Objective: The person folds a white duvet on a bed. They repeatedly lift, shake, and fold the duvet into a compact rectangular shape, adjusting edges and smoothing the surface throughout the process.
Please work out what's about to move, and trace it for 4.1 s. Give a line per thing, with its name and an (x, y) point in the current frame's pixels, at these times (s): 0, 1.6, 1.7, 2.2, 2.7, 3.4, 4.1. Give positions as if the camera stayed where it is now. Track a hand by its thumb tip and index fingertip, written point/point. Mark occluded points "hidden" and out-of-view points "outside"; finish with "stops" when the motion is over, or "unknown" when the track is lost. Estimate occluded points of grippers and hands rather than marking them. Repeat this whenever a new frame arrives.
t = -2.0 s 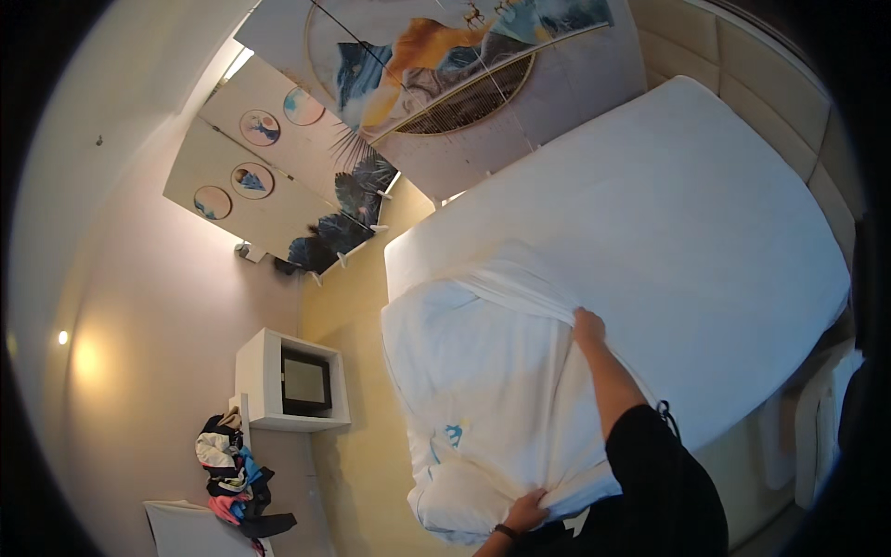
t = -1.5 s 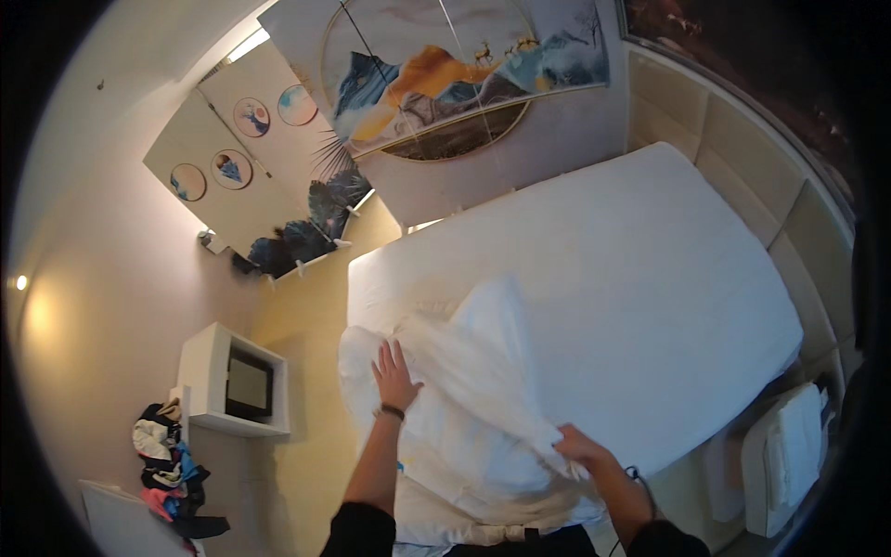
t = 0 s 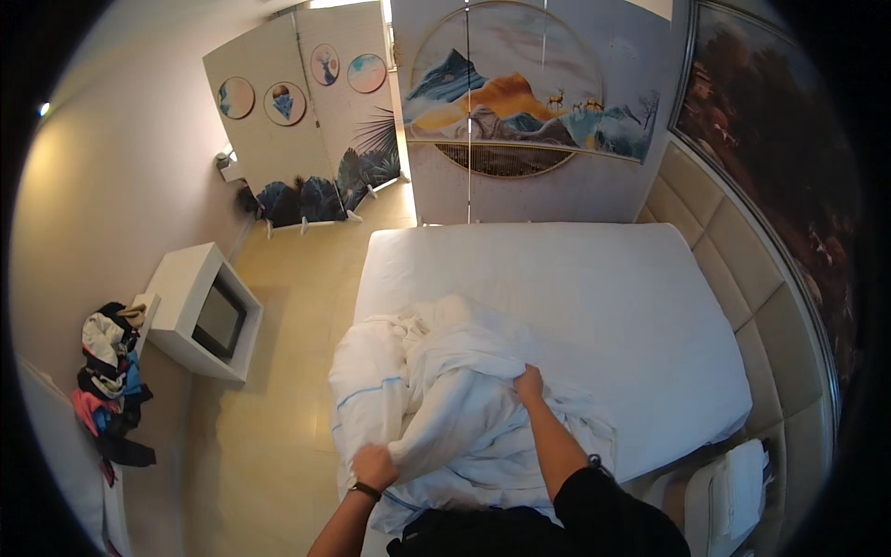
white duvet: (445, 404) (468, 426) (469, 423) (484, 426) (510, 412) (496, 403) (565, 395)
left hand: (390, 466)/(384, 461) (431, 473)/(418, 460) (456, 451)/(441, 439) (509, 448)/(503, 443) (481, 484)/(488, 462) (499, 430)/(494, 415) (599, 452)/(595, 414)
right hand: (517, 369)/(517, 367) (526, 428)/(538, 414) (521, 431)/(532, 414) (541, 430)/(553, 400) (569, 281)/(576, 282) (592, 468)/(608, 464) (652, 399)/(642, 394)

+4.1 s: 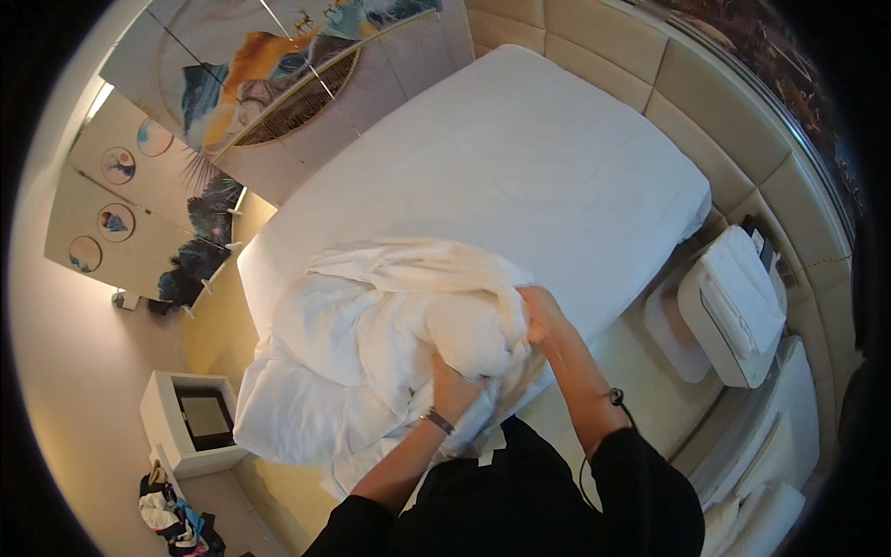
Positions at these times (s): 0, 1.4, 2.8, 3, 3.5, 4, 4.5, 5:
white duvet: (390, 348) (374, 366) (377, 384) (381, 375) (378, 373) (373, 402) (359, 407) (366, 401)
left hand: (487, 374)/(452, 338) (477, 413)/(471, 389) (417, 445)/(406, 443) (478, 378)/(454, 373) (460, 378)/(456, 373) (370, 487)/(360, 463) (329, 503)/(326, 499) (346, 508)/(343, 494)
right hand: (507, 288)/(492, 287) (489, 367)/(497, 345) (500, 360)/(510, 367) (498, 363)/(491, 368) (488, 349)/(493, 355) (514, 348)/(532, 324) (442, 293)/(442, 281) (443, 332)/(461, 331)

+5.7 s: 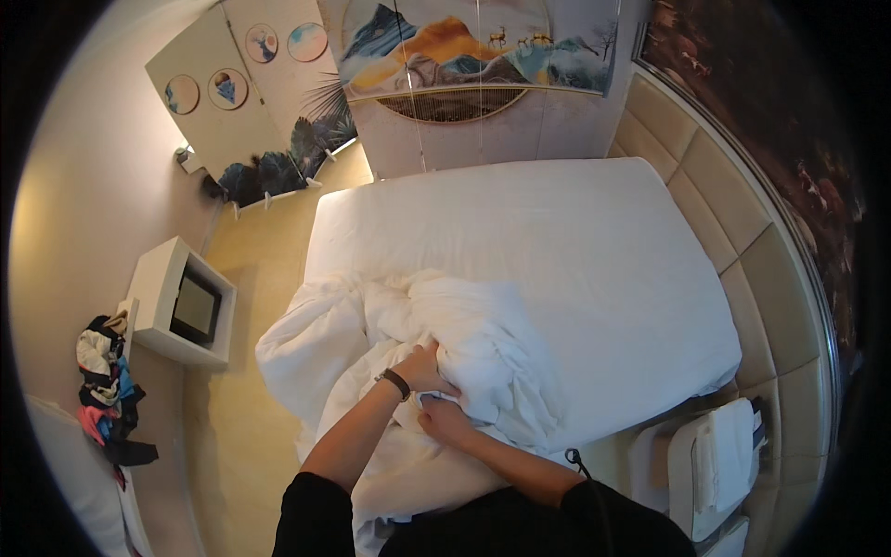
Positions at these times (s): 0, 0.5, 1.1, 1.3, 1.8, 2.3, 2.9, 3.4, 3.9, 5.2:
white duvet: (411, 376) (421, 379) (436, 370) (432, 373) (407, 371) (413, 367) (375, 374) (387, 377) (374, 367) (396, 366)
left hand: (456, 386)/(438, 338) (465, 392)/(464, 375) (401, 389)/(407, 370) (337, 385)/(337, 358) (297, 388)/(283, 377) (357, 325)/(357, 327) (295, 346)/(307, 346) (303, 368)/(313, 365) (315, 357)/(271, 323) (293, 287)/(317, 284)
right hand: (424, 410)/(426, 406) (478, 419)/(479, 403) (609, 312)/(608, 307) (609, 296)/(615, 290) (432, 435)/(431, 420) (422, 465)/(415, 451) (386, 357)/(395, 352) (496, 359)/(501, 347) (388, 302)/(380, 292) (419, 361)/(435, 372)

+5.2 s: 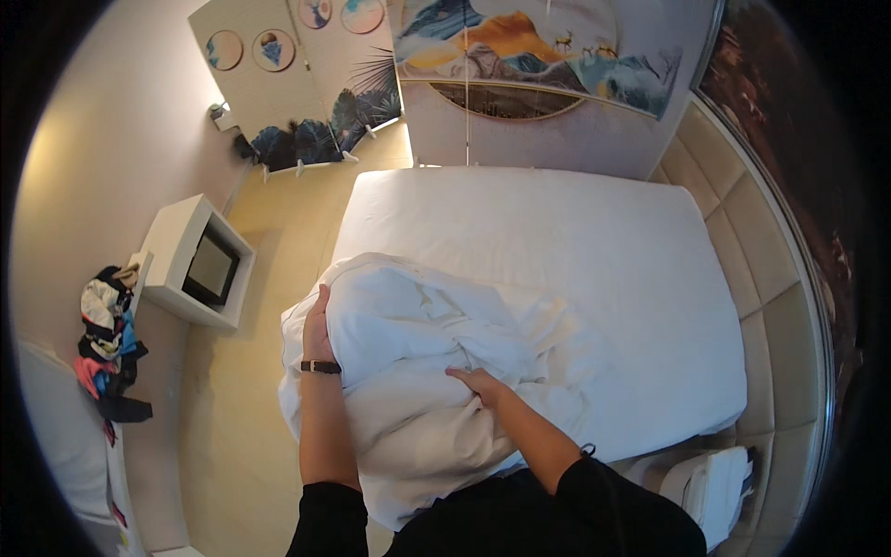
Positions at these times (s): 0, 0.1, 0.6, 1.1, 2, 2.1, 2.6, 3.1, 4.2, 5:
white duvet: (425, 376) (420, 379) (448, 376) (471, 385) (469, 349) (481, 353) (545, 365) (721, 303) (659, 340) (607, 346)
left hand: (325, 282)/(351, 282) (319, 287)/(338, 289) (437, 317)/(471, 334) (469, 383)/(486, 366) (465, 279)/(470, 256) (460, 307)/(460, 286) (530, 447)/(489, 408) (709, 291)/(699, 251) (640, 375)/(639, 371) (571, 407)/(560, 392)
right hand: (447, 371)/(458, 381) (443, 370)/(452, 370) (485, 408)/(486, 368) (553, 352)/(550, 360) (487, 380)/(503, 343) (525, 361)/(538, 333) (690, 303)/(687, 293) (813, 201)/(809, 200) (651, 407)/(642, 400) (554, 442)/(553, 448)

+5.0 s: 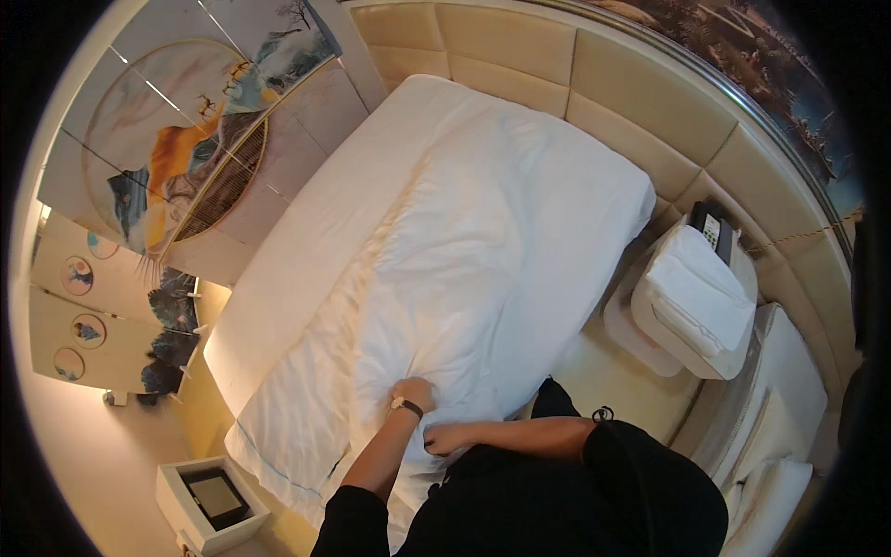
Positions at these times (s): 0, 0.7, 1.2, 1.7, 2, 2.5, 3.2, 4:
white duvet: (411, 327) (397, 332) (400, 328) (385, 331) (398, 333) (408, 336) (387, 367) (388, 362)
left hand: (436, 397)/(418, 393) (415, 396)/(408, 384) (377, 389)/(381, 354) (410, 336)/(428, 328) (429, 359)/(436, 345) (337, 341)/(346, 330) (431, 373)/(406, 355) (388, 352)/(414, 345)
right hand: (429, 453)/(435, 456) (433, 384)/(432, 363) (456, 316)/(439, 317) (411, 373)/(421, 338) (489, 312)/(499, 302) (523, 390)/(528, 393) (461, 335)/(448, 340) (455, 381)/(464, 366)

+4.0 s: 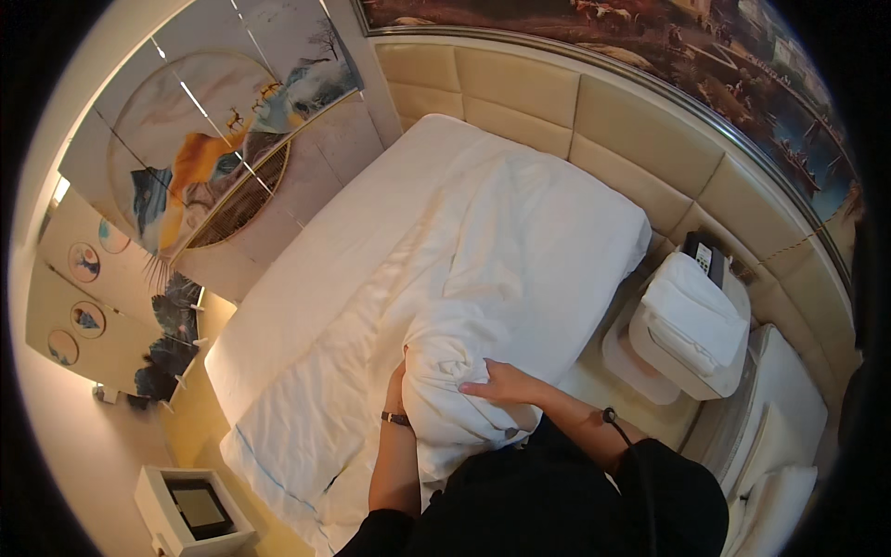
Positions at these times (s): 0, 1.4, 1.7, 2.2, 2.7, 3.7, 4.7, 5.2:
white duvet: (404, 362) (397, 355) (398, 357) (398, 355) (432, 348) (445, 330) (319, 340) (376, 390)
left hand: (404, 352)/(429, 349) (398, 354)/(428, 345) (377, 357)/(403, 345) (470, 368)/(471, 356) (515, 354)/(503, 359) (517, 304)/(492, 284) (229, 430)/(230, 426) (349, 432)/(351, 432)
right hand: (467, 380)/(475, 370) (466, 365)/(459, 363) (486, 345)/(477, 356) (481, 366)/(477, 347) (573, 449)/(551, 434) (507, 389)/(505, 377) (433, 421)/(399, 386) (512, 367)/(495, 349)

